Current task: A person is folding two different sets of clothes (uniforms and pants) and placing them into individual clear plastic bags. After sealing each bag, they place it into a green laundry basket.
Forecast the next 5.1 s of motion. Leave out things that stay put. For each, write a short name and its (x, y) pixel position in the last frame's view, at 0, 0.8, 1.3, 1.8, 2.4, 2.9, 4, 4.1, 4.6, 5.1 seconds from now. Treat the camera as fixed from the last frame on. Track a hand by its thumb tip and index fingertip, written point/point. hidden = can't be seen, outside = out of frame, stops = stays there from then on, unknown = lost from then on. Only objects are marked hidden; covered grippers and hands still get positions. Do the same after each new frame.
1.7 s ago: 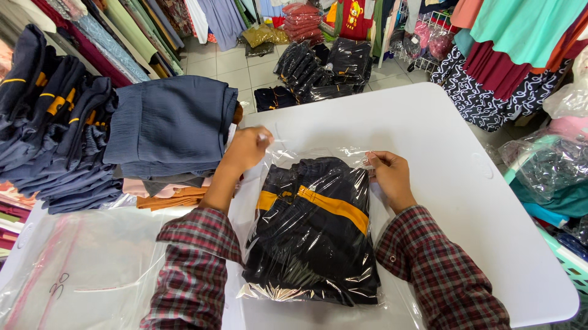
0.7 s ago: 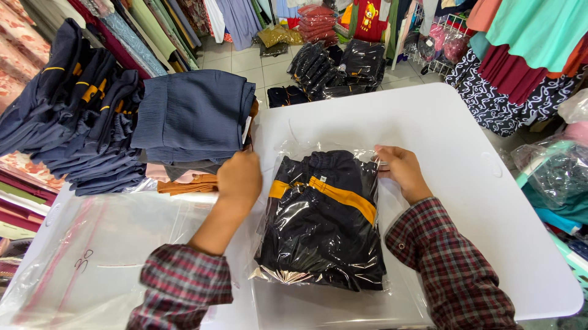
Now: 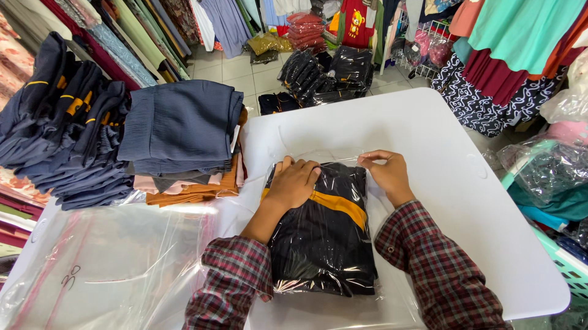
navy uniform with yellow stripe in clear bag: (322, 229) (318, 228) (318, 227) (316, 226) (312, 224) (314, 225) (310, 228) (310, 231) (316, 229) (313, 226)
thin adhesive backing strip: hidden hidden hidden hidden hidden hidden hidden (374, 179) (335, 175) (335, 175)
left hand: (317, 169)/(317, 168) (276, 162)/(273, 166) (280, 160)/(274, 161) (276, 154)/(276, 155) (275, 161)/(277, 160) (276, 169)/(277, 168) (261, 177)/(261, 183) (273, 171)/(272, 165) (316, 195)/(306, 171) (317, 195)/(296, 167)
right hand: (357, 160)/(361, 156) (364, 160)/(360, 159) (363, 158)/(358, 156) (362, 155)/(358, 151) (367, 159)/(363, 157) (364, 160)/(363, 154) (382, 164)/(382, 156) (384, 147)/(389, 139) (317, 204)/(320, 177) (315, 204)/(319, 175)

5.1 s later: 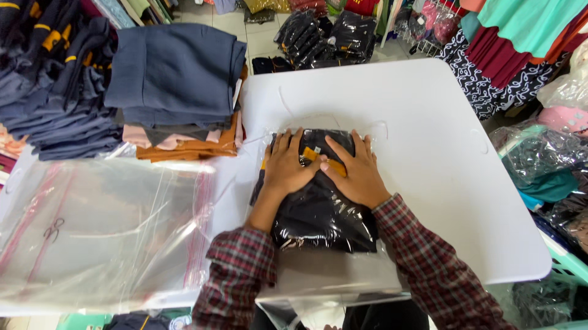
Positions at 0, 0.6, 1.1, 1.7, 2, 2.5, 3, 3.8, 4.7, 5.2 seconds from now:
navy uniform with yellow stripe in clear bag: (317, 191) (320, 181) (329, 136) (331, 197) (330, 201) (333, 201) (332, 197) outside outside outside
left hand: (323, 160)/(302, 130) (312, 187)/(280, 156) (306, 143)/(271, 116) (258, 164)/(263, 166) (308, 174)/(293, 146) (324, 188)/(311, 163) (301, 174)/(279, 161) outside outside outside
right hand: (321, 168)/(326, 139) (332, 172)/(364, 158) (352, 120)/(376, 103) (396, 202)/(367, 196) (370, 190)/(364, 161) (336, 205)/(335, 175) (347, 198)/(365, 195) outside/(90, 322) outside outside

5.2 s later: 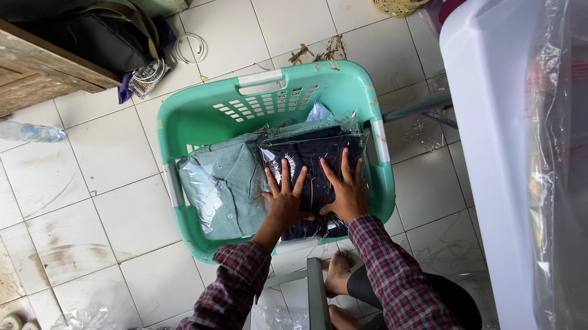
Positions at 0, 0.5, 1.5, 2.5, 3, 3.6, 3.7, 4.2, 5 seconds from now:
navy uniform with yellow stripe in clear bag: (312, 182) (323, 185) outside stops
left hand: (312, 222)/(305, 167) (318, 221)/(307, 169) outside outside outside outside outside outside outside
right hand: (324, 215)/(321, 161) (331, 211)/(332, 175) outside outside outside outside outside outside outside

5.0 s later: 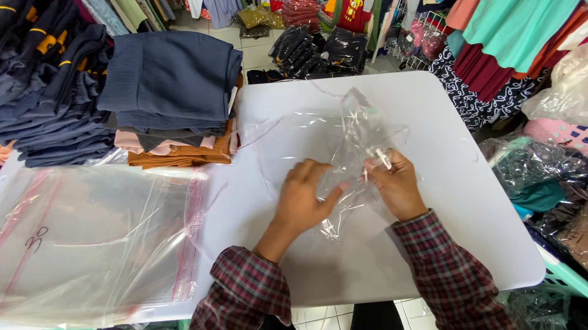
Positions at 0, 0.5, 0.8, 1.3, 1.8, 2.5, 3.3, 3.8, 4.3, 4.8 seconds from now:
stack of folded pants with navy pair on top: (173, 92) (173, 92) (173, 92) (173, 92) (184, 91) (204, 88) (256, 89) (372, 92) (400, 93) (405, 89)
empty clear plastic bag: (340, 165) (325, 196) (327, 204) (294, 219) (294, 219) (294, 219) (294, 219) (294, 219) (294, 219) (354, 226)
left hand: (341, 189)/(334, 168) (270, 151)/(276, 144) (259, 145)/(250, 138) (66, 95)/(96, 116) (129, 93)/(135, 112) (171, 93)/(161, 116) (232, 98)/(208, 101) (349, 93)/(314, 105) (383, 90)/(341, 102) (340, 190)/(330, 169)
right hand: (366, 164)/(375, 164) (334, 215)/(325, 181) (308, 218)/(298, 191) (234, 90)/(253, 108) (210, 80)/(233, 107) (228, 86)/(236, 102) (260, 88)/(282, 95) (398, 96)/(389, 104) (407, 102)/(443, 102) (468, 138)/(496, 120)

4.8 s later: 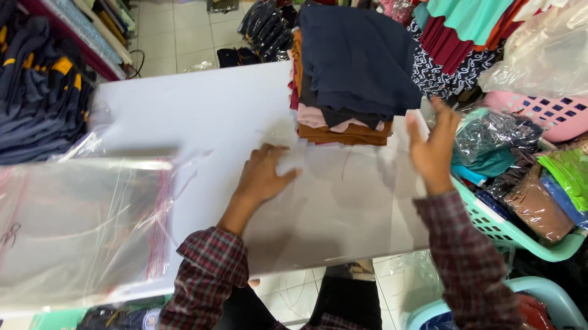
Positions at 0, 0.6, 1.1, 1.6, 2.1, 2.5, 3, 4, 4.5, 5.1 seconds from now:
empty clear plastic bag: (317, 202) (276, 198) (268, 208) (266, 211) (272, 207) (256, 197) (256, 197) (260, 183) (266, 176) (249, 173)
thin adhesive backing strip: (346, 119) (346, 119) (380, 132) (411, 144) (407, 152) (464, 176) hidden hidden hidden hidden
left hand: (298, 171)/(290, 151) (233, 189)/(221, 174) (232, 197)/(221, 181) (232, 198)/(222, 183) (253, 196)/(240, 175) (414, 196)/(408, 181) (419, 189)/(426, 189) (213, 191)/(209, 182) (192, 180)/(185, 176) (201, 189)/(191, 186)
right hand: (409, 117)/(432, 99) (321, 167)/(315, 150) (312, 168)/(312, 148) (407, 156)/(422, 141) (406, 152)/(406, 150) (478, 172)/(489, 170) (426, 164)/(419, 151) (244, 202)/(242, 178) (243, 186)/(242, 184) (259, 160)/(258, 162)

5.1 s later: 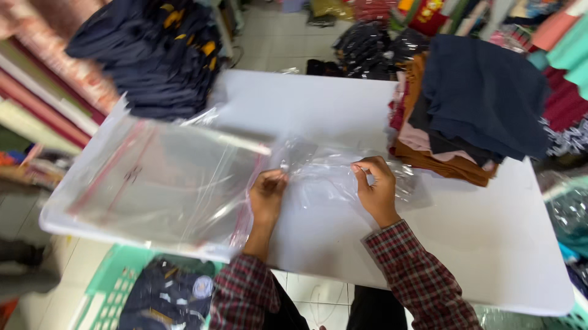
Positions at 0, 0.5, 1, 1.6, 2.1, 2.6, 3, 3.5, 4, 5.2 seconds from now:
empty clear plastic bag: (340, 174) (345, 165) (378, 148) (347, 126) (349, 137) (353, 141) (351, 151) (355, 148) (349, 151) (347, 137)
torn piece of clear plastic: hidden hidden (241, 183) (214, 179) stops
left hand: (286, 177)/(278, 172) (279, 176)/(288, 163) (221, 176)/(219, 171) (273, 124)/(270, 126) (319, 140)/(306, 142) (333, 141)/(318, 155) (320, 144)/(309, 148) (315, 146)/(315, 141) (317, 145)/(312, 158) (329, 153)/(296, 131)
right hand: (354, 165)/(353, 166) (415, 160)/(412, 161) (423, 157)/(418, 159) (365, 158)/(370, 134) (360, 155)/(373, 159) (355, 170)/(364, 153) (380, 151)/(390, 166) (390, 151)/(390, 165) (386, 156)/(389, 169) (364, 156)/(386, 135)

